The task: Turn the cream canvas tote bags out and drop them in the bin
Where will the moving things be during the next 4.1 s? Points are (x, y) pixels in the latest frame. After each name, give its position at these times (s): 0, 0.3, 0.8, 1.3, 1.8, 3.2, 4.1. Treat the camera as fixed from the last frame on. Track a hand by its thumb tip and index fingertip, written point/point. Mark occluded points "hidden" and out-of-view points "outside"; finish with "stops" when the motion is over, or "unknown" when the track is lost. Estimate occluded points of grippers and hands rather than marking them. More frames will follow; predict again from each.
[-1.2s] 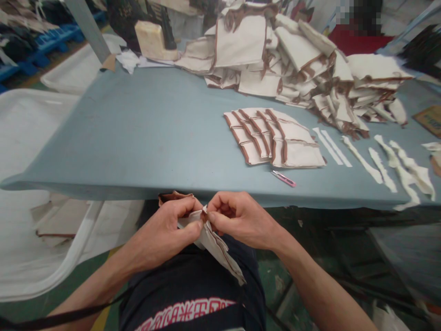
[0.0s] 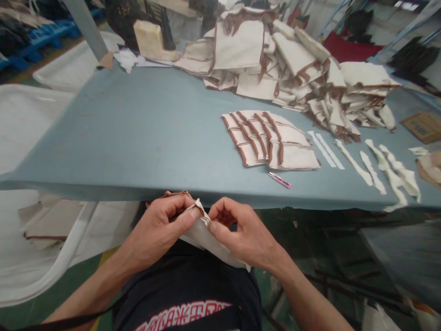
cream canvas bag with brown trim: (202, 235) (197, 230) (211, 231) (204, 230) (199, 238) (193, 228) (195, 226)
pink thread snips: (280, 179) (280, 179) (279, 176) (245, 211) (213, 223) (235, 220) (213, 220)
left hand: (199, 209)/(195, 227) (201, 213)/(196, 231) (206, 208)/(203, 228) (200, 209)/(200, 232) (196, 211)/(197, 235) (185, 206)/(191, 226) (195, 222)/(196, 234)
right hand: (210, 224)/(211, 225) (209, 233)/(208, 235) (277, 177)/(278, 177) (244, 209)/(242, 215) (214, 222)/(220, 232) (239, 223)/(239, 233) (198, 232)/(211, 231)

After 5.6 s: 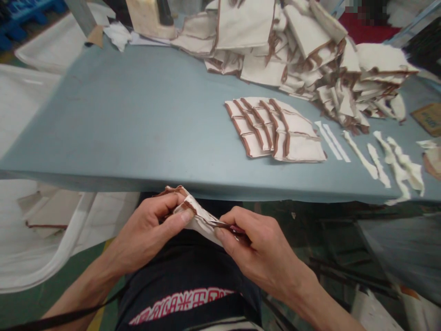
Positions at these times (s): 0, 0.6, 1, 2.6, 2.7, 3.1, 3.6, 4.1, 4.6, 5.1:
cream canvas bag with brown trim: (201, 223) (197, 220) (196, 222) (193, 215) (193, 215) (176, 225) (173, 228) (172, 225) (178, 224) (182, 227)
pink thread snips: (227, 227) (217, 217) (212, 216) (252, 238) (252, 229) (221, 231) (217, 233) (219, 243) (208, 232) (209, 225)
left hand: (192, 210)/(193, 223) (193, 205)/(190, 225) (194, 205)/(196, 222) (164, 199)/(172, 210) unknown
right hand: (223, 227)/(219, 236) (214, 214)/(212, 221) (214, 216)/(217, 226) (238, 235)/(238, 251) (234, 225)/(234, 233) (209, 229)/(209, 235) (200, 239)/(217, 248) (203, 246)/(209, 251) (197, 234)/(199, 244) (192, 231)/(203, 242)

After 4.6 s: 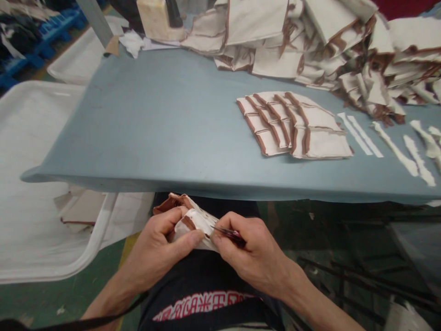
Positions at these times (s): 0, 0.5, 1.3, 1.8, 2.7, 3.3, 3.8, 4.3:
cream canvas bag with brown trim: (198, 225) (201, 228) (199, 226) (208, 226) (234, 227) (217, 241) (218, 233) (231, 218)
pink thread snips: (229, 234) (229, 227) (230, 230) (237, 223) (279, 168) stops
left hand: (201, 230)/(202, 231) (198, 234)/(206, 231) (192, 211)/(200, 224) (200, 218)/(206, 232) (223, 200)/(222, 218) (211, 212)/(213, 228) (205, 211)/(207, 216) (221, 156)/(236, 204)
right hand: (217, 236)/(220, 246) (212, 232)/(222, 244) (223, 227)/(218, 233) (228, 226)/(223, 231) (274, 169)/(271, 162) (218, 225)/(209, 190) (198, 233)/(209, 202) (231, 208)/(242, 195)

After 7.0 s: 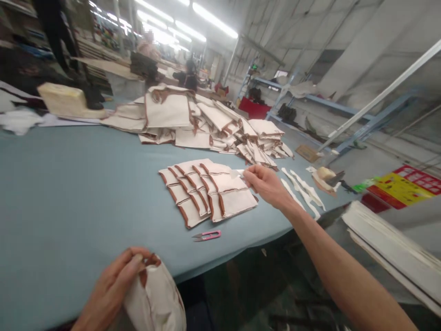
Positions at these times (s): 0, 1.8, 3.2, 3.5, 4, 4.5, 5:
flat white fabric strip: (239, 173) outside outside outside outside outside outside
right hand: (241, 171)/(245, 181) outside (110, 316)/(128, 315) outside outside outside outside

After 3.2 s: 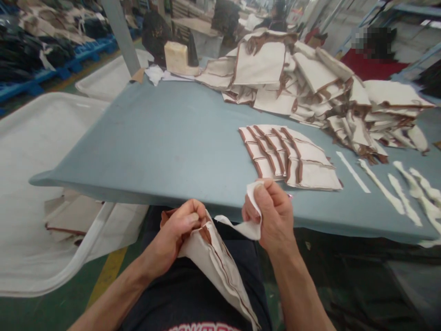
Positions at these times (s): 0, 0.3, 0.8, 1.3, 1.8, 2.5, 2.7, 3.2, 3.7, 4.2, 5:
cream canvas bag with brown trim: (215, 262) (208, 253) (196, 248) (194, 242) (191, 238) (193, 239) (193, 238) (191, 236) (195, 239) (191, 222) (203, 265)
flat white fabric strip: (247, 223) (227, 252) (211, 258) (219, 251) (217, 249) (222, 253) (221, 251) (215, 228) (215, 229) (200, 218) (205, 280)
left hand: (203, 214)/(202, 223) (205, 238)/(201, 248) (203, 239)/(204, 247) (198, 226)/(207, 235) (196, 222)/(204, 232) (198, 223)/(205, 228) (198, 222)/(204, 228) (195, 221)/(201, 227) (199, 222)/(198, 227) (193, 226)/(194, 234) (193, 239)/(192, 243)
right hand: (252, 185)/(248, 197) (219, 229)/(223, 243) (209, 236)/(209, 246) (205, 225)/(212, 234) (203, 222)/(210, 232) (204, 222)/(213, 231) (204, 221)/(212, 231) (203, 220)/(210, 230) (201, 220)/(206, 229) (203, 219)/(206, 230) (192, 217)/(206, 233)

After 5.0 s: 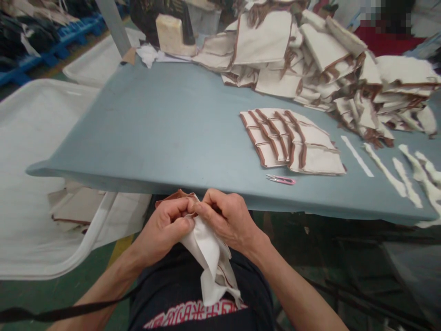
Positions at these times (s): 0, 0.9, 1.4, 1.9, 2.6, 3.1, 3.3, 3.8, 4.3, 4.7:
cream canvas bag with brown trim: (207, 246) (211, 250) (210, 248) (205, 250) (209, 261) (214, 259) (213, 260) (219, 254) (218, 254) (212, 258)
flat white fabric strip: (209, 260) (213, 264) (208, 262) (203, 264) (206, 275) (212, 279) (210, 278) (213, 272) (216, 273) (216, 277)
left hand: (196, 222)/(195, 227) (201, 220)/(205, 227) (195, 214)/(202, 219) (196, 215)/(199, 217) (202, 221)/(195, 237) (198, 217)/(205, 226) (195, 217)/(203, 223) (193, 216)/(213, 220) unknown
right hand: (193, 202)/(208, 216) (202, 218)/(221, 216) (210, 215)/(223, 220) (203, 212)/(222, 225) (201, 223)/(223, 228) (213, 219)/(217, 223) (212, 219)/(218, 225) (214, 217)/(215, 224) (217, 222)/(216, 225) (216, 224)/(219, 231)

